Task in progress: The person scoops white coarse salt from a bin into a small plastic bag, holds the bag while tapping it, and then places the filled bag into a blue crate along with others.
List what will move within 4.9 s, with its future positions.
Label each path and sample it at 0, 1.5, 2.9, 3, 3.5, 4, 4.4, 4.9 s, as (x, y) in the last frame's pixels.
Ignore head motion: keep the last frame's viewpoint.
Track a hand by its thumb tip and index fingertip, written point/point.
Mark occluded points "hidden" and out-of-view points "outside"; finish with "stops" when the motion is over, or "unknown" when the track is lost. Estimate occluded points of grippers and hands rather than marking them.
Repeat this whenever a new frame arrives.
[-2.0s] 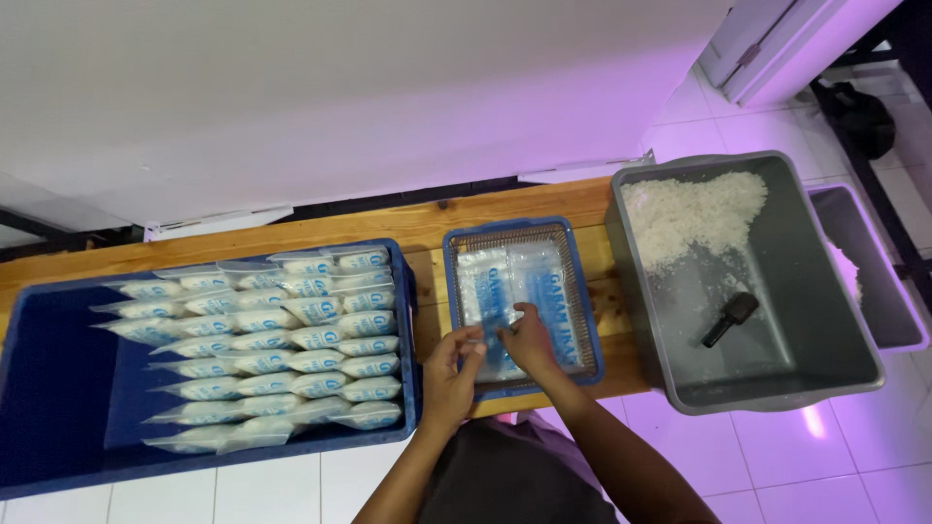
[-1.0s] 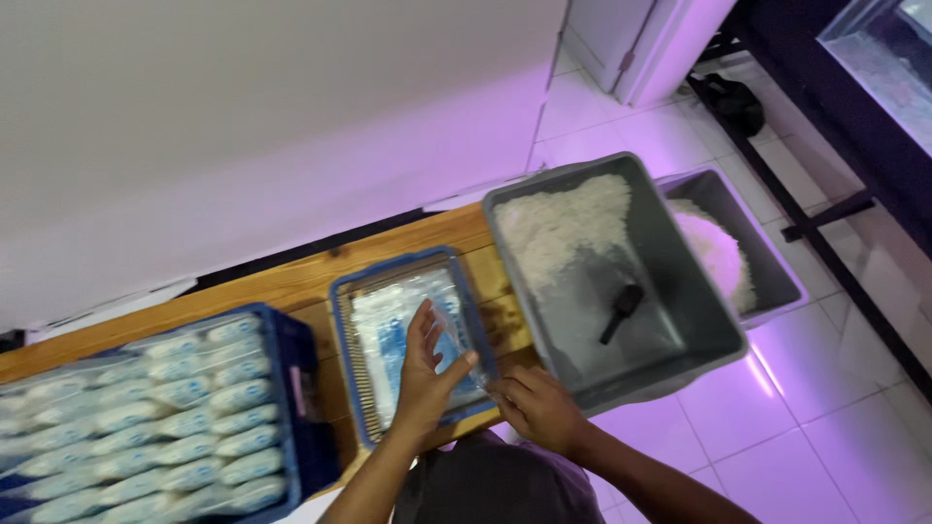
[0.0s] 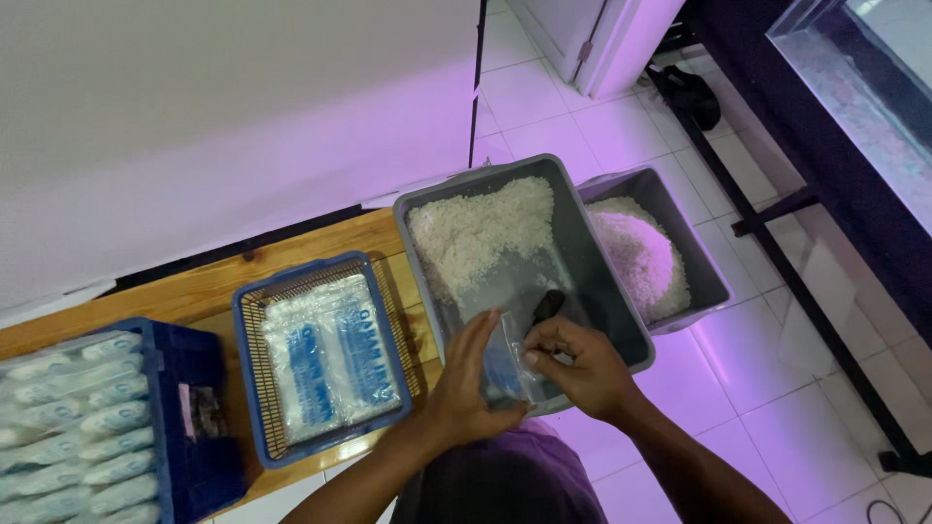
small clear plastic bag with blue print: (507, 364) (529, 357) (470, 363) (472, 366) (480, 368) (478, 367) (482, 324) (499, 322)
small black scoop: (548, 307) (548, 307) (535, 295) (529, 309) (474, 333) (455, 289) (504, 264) (521, 306)
left hand: (531, 411)/(497, 323) (567, 385)/(523, 325) (504, 368)/(460, 342) (506, 370)/(463, 344) (514, 372)/(474, 347) (512, 371)/(470, 339) (512, 340)/(474, 305) (529, 344)/(492, 305)
right hand: (529, 365)/(529, 361) (550, 387)/(536, 359) (540, 337)/(540, 323) (551, 343)/(550, 326) (485, 347)/(494, 365) (463, 303)/(473, 313) (524, 280)/(527, 281) (552, 309)/(562, 299)

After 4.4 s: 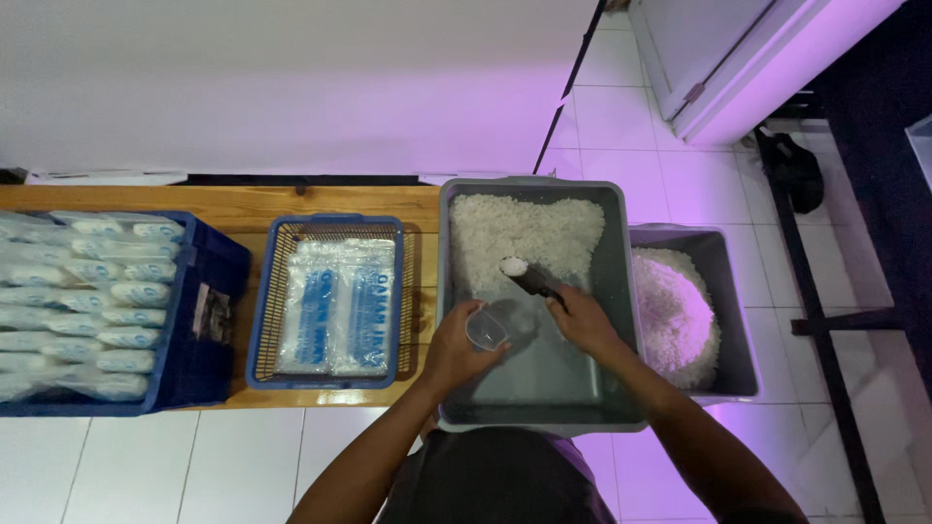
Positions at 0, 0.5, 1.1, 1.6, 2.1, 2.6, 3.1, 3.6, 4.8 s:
small black scoop: (532, 278) (532, 325) (514, 328) (580, 348) (572, 274) (557, 263) (555, 294) (505, 333) (523, 265)
left hand: (512, 354)/(486, 307) (526, 365)/(504, 314) (507, 372)/(487, 316) (501, 374)/(485, 321) (499, 376)/(481, 318) (505, 368)/(479, 314) (506, 369)/(482, 320) (507, 371)/(482, 319) (505, 361)/(479, 315)
right hand: (545, 301)/(549, 303) (561, 338)/(576, 332) (540, 341)/(558, 339) (599, 379)/(607, 387) (580, 306)/(580, 308) (564, 279)/(571, 285) (589, 315)/(589, 317) (529, 340)/(544, 340) (532, 283)/(540, 288)

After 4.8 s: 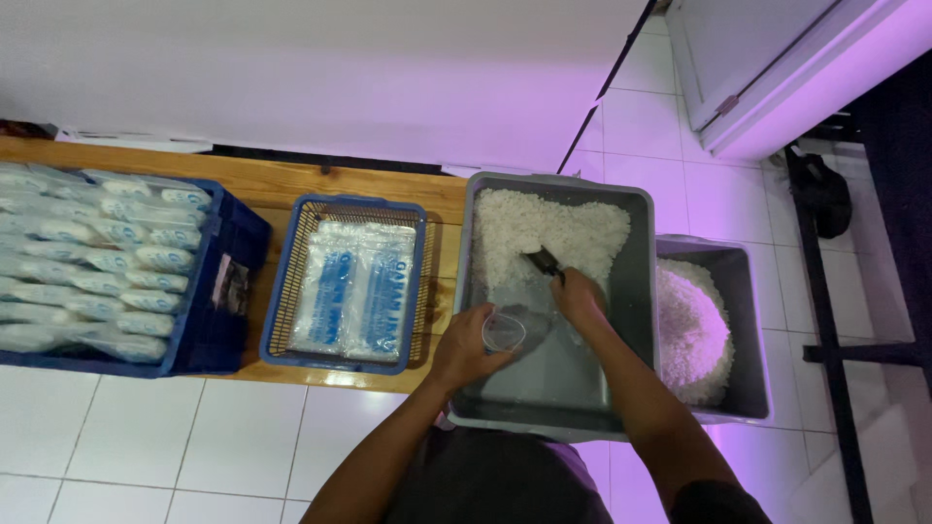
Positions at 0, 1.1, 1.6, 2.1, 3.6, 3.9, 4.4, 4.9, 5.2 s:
small black scoop: (545, 263) (527, 323) (549, 328) (510, 268) (560, 295) (587, 286) (556, 255) (578, 279) (545, 315)
right hand: (552, 282)/(559, 288) (555, 338)/(572, 335) (558, 344)/(568, 353) (513, 280)/(521, 294) (584, 313)/(604, 317) (595, 302)/(606, 320) (562, 274)/(572, 278) (609, 305)/(610, 296) (575, 332)/(591, 322)

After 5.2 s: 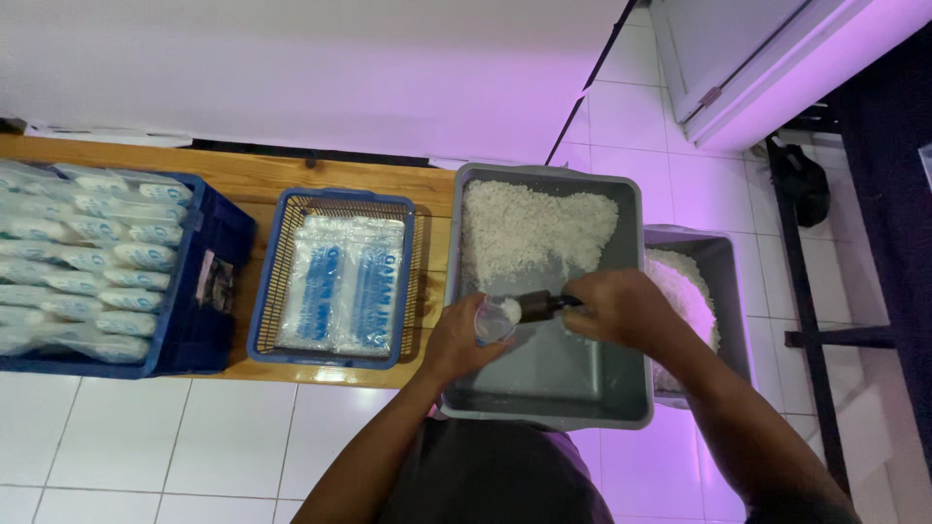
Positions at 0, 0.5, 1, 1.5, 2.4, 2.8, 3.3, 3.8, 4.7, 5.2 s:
small black scoop: (534, 307) (534, 299) (533, 276) (530, 257) (516, 313) (565, 274) (532, 246) (557, 245) (518, 312) (534, 297)
right hand: (564, 323)/(580, 313) (568, 317)/(583, 314) (538, 294)/(549, 304) (536, 274)/(545, 275) (544, 324)/(561, 323) (586, 292)/(600, 302) (536, 262)/(547, 266) (573, 262)/(574, 260) (553, 326)/(549, 307) (540, 312)/(550, 317)

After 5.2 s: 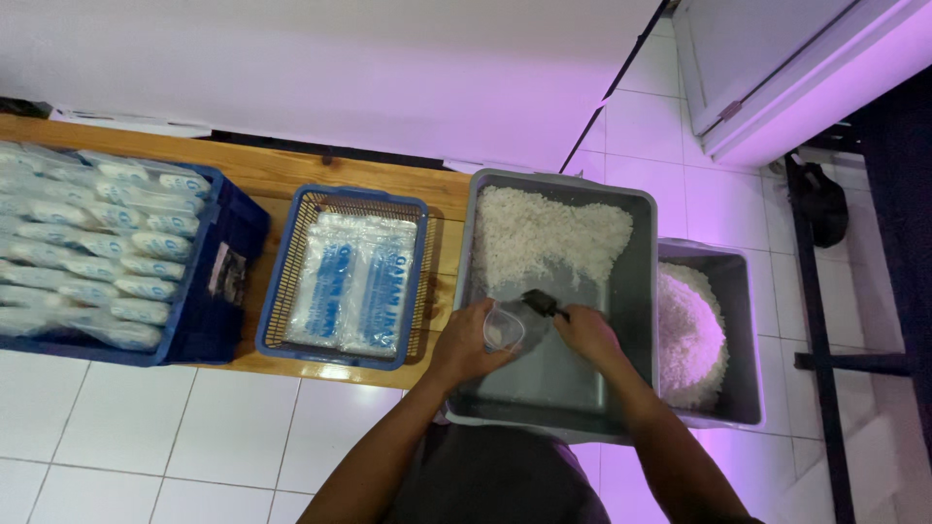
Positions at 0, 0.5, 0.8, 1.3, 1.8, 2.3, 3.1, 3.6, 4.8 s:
small black scoop: (543, 304) (495, 270) (532, 267) (548, 313) (532, 316) (571, 295) (547, 257) (564, 281) (531, 322)
right hand: (548, 320)/(559, 326) (499, 284)/(504, 295) (547, 290)/(551, 291) (583, 329)/(595, 319) (560, 336)/(577, 324) (575, 312)/(590, 314) (571, 276)/(573, 272) (602, 297)/(594, 280) (536, 336)/(541, 347)

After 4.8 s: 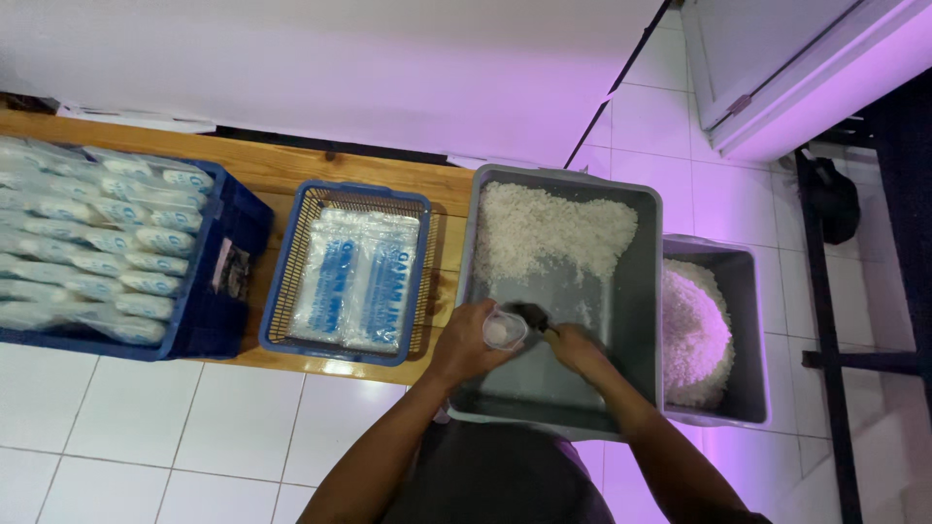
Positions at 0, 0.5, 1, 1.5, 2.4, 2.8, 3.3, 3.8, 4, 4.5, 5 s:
small black scoop: (533, 317) (513, 257) (563, 265) (534, 312) (592, 284) (574, 250) (574, 251) (562, 296) (551, 318) (522, 325) (559, 305)
right hand: (538, 331)/(543, 343) (516, 274)/(523, 286) (590, 293)/(589, 287) (567, 319)/(587, 326) (603, 303)/(611, 316) (583, 268)/(589, 271) (586, 277)/(586, 278) (598, 314)/(592, 305) (586, 333)/(585, 320) (553, 339)/(563, 340) (573, 330)/(578, 333)

